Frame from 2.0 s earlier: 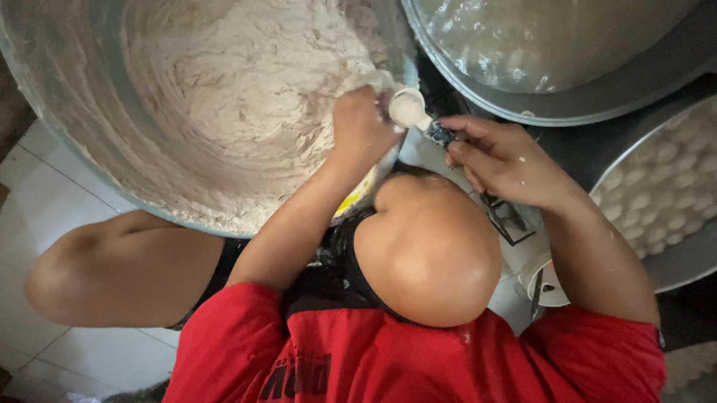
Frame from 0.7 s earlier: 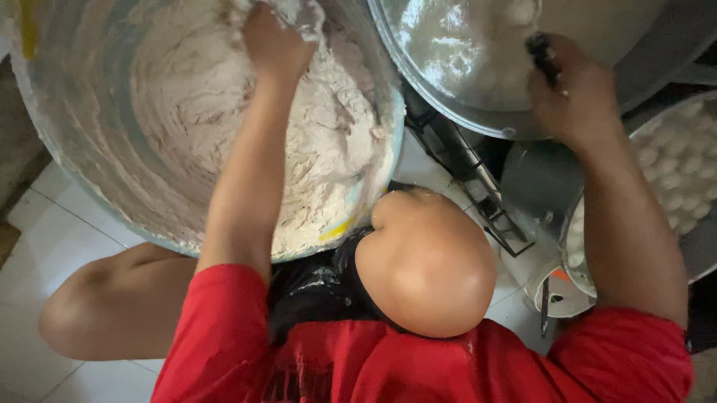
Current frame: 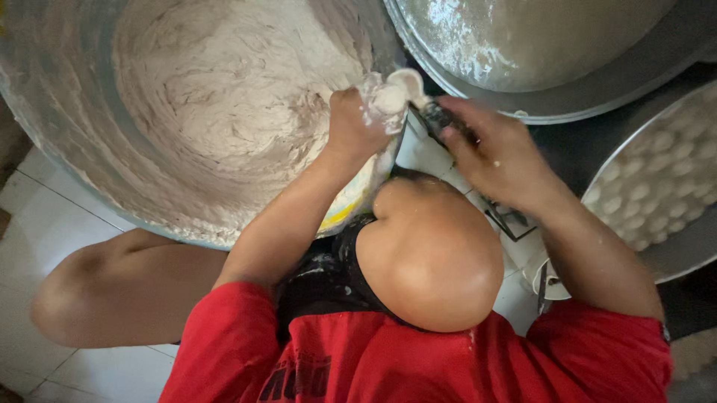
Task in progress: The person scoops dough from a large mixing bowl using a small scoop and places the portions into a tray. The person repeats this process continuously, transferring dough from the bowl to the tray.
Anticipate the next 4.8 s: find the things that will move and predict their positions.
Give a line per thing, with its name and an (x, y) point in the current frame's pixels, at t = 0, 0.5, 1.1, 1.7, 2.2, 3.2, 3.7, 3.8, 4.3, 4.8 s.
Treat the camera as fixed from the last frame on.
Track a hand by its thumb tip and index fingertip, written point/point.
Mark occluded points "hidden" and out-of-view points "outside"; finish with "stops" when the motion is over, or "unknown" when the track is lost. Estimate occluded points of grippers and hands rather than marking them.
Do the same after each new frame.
small white scoop with black handle: (422, 102) (490, 62) (395, 99) outside (409, 59) (392, 66) outside outside (397, 70) outside
left hand: (403, 105)/(398, 97) (383, 84)/(365, 94) (388, 96)/(380, 90) (326, 76)/(309, 87) (382, 59)/(366, 61) (385, 63)/(375, 62) (372, 64)/(363, 69) (371, 60)/(362, 70) (383, 67)/(372, 56) (338, 14)/(316, 16)
right hand: (446, 132)/(444, 99) (514, 99)/(514, 57) (418, 128)/(406, 102) outside (442, 94)/(434, 63) (422, 94)/(414, 55) outside outside (423, 101)/(413, 63) outside

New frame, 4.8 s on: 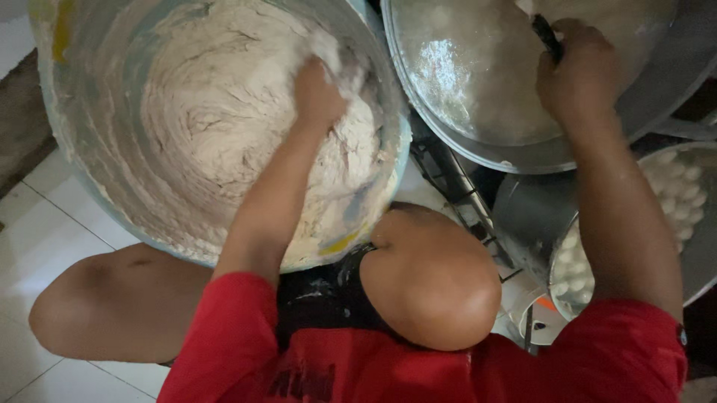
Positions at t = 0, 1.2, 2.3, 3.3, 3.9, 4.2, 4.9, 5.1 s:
small white scoop with black handle: (537, 20) (512, 66) (450, 127) (549, 47) (415, 145) (449, 118) (411, 144) (442, 109)
left hand: (351, 69)/(332, 70) (393, 118)/(382, 125) (397, 128)/(387, 137) (355, 131)/(339, 136) (408, 137)/(399, 134) (387, 126)/(371, 133) (405, 134)/(391, 132) (391, 129)/(373, 132)
right hand: (554, 53)/(561, 25) (511, 97)/(516, 73) (469, 154)/(465, 120) (557, 79)/(569, 58) (434, 167)/(431, 139) (464, 151)/(463, 122) (433, 170)/(423, 142) (457, 144)/(450, 110)

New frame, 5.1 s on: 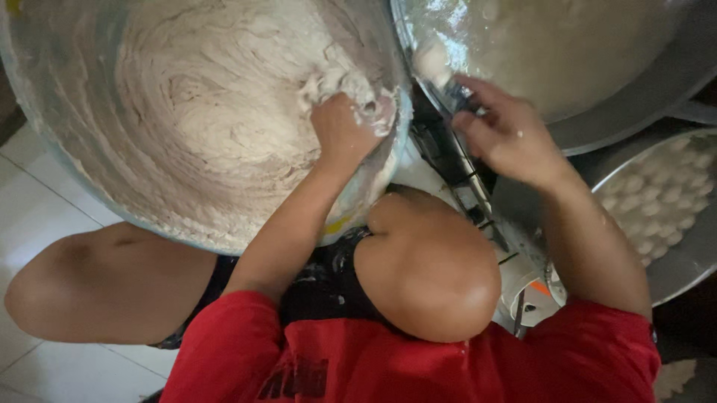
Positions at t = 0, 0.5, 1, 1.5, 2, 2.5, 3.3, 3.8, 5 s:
small white scoop with black handle: (447, 84) (441, 103) (462, 98) (593, 33) (430, 127) (440, 103) (414, 117) (476, 39) outside
left hand: (391, 105)/(373, 107) (398, 108)/(386, 111) (282, 89)/(273, 57) (279, 141)/(265, 132) (402, 123)/(388, 115) (387, 106)/(376, 108) (401, 106)/(387, 100) (386, 99)/(377, 106) (381, 82)/(368, 83)
right hand: (462, 123)/(456, 85) (459, 132)/(456, 102) (481, 131)/(477, 91) (605, 68)/(626, 33) (454, 160)/(450, 129) (459, 138)/(455, 100) (437, 147)/(429, 120) (485, 73)/(486, 37) outside

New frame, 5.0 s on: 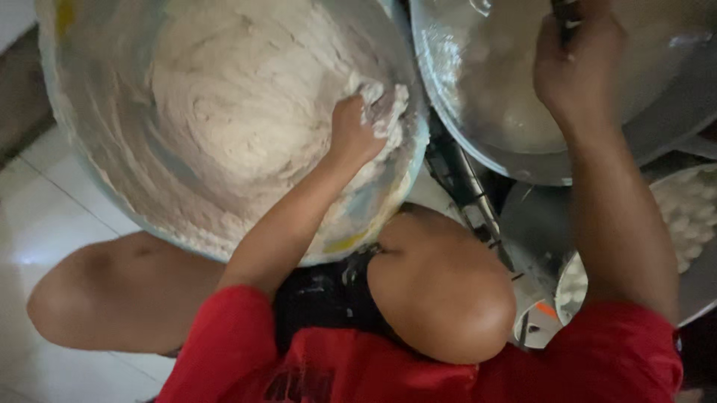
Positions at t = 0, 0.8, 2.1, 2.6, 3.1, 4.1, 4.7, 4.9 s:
small white scoop with black handle: (563, 9) (448, 79) outside (428, 100) (482, 25) (486, 10) (419, 124) (492, 83)
left hand: (393, 108)/(380, 109) (395, 103)/(380, 105) (365, 80)/(349, 76) (408, 95)/(397, 92) (396, 95)/(383, 99) (395, 103)/(383, 108) (401, 114)/(396, 105) (327, 75)/(318, 63)
right hand: (547, 20)/(552, 6) (469, 116)/(460, 82) (525, 10)/outside (448, 131)/(444, 100) (496, 60)/(495, 16) (498, 49)/(500, 8) (440, 153)/(425, 126) (510, 122)/(502, 83)

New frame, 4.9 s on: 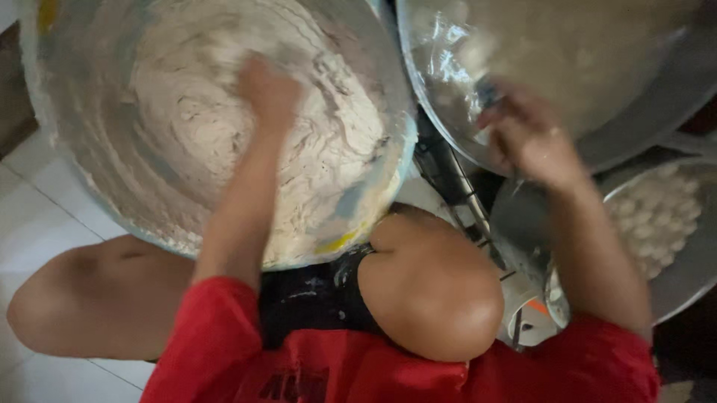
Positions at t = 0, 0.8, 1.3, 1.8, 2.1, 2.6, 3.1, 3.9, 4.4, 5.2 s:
small white scoop with black handle: (482, 82) (436, 151) (483, 140) (446, 152) (423, 156) (552, 86) (589, 87) (448, 157) (462, 150) (537, 120)
left hand: (319, 75)/(310, 63) (406, 145)/(392, 143) (390, 129)/(375, 133) (409, 139)/(398, 143) (396, 149)/(389, 136) (187, 158)/(167, 144) (358, 176)/(355, 159) (395, 136)/(372, 139) (399, 141)/(388, 144) (373, 116)/(357, 109)
right hand: (500, 120)/(492, 81) (457, 183)/(451, 157) (490, 175)/(500, 140) (464, 183)/(464, 151) (438, 184)/(430, 160) (565, 115)/(572, 91) (583, 113)/(602, 89) (472, 189)/(463, 158) (471, 184)/(471, 150) (550, 155)/(561, 125)

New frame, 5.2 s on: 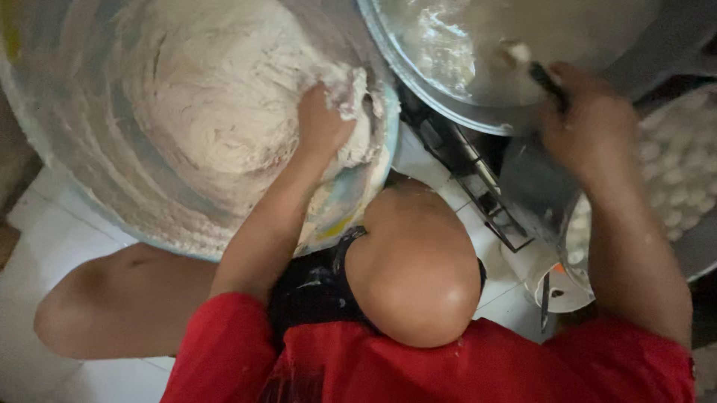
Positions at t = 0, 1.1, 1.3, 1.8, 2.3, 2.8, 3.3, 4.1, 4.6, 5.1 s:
small white scoop with black handle: (532, 67) (534, 62) (521, 68) (410, 120) (594, 13) (572, 11) (559, 19) (417, 138) (434, 122) (418, 139)
left hand: (357, 91)/(340, 87) (374, 107)/(365, 112) (381, 105)/(370, 113) (370, 115)/(359, 103) (284, 22)/(271, 1) (186, 67)/(174, 44) (337, 187)/(335, 177) (388, 131)/(373, 121) (362, 110)/(355, 114) (380, 129)/(364, 120)
right hand: (551, 104)/(559, 68) (544, 96)/(547, 63) (519, 99)/(521, 80) (435, 149)/(423, 120) (593, 57)/(599, 22) (553, 54)/(582, 19) (567, 61)/(575, 28) (443, 164)/(429, 137) (451, 154)/(446, 118) (442, 165)/(432, 135)

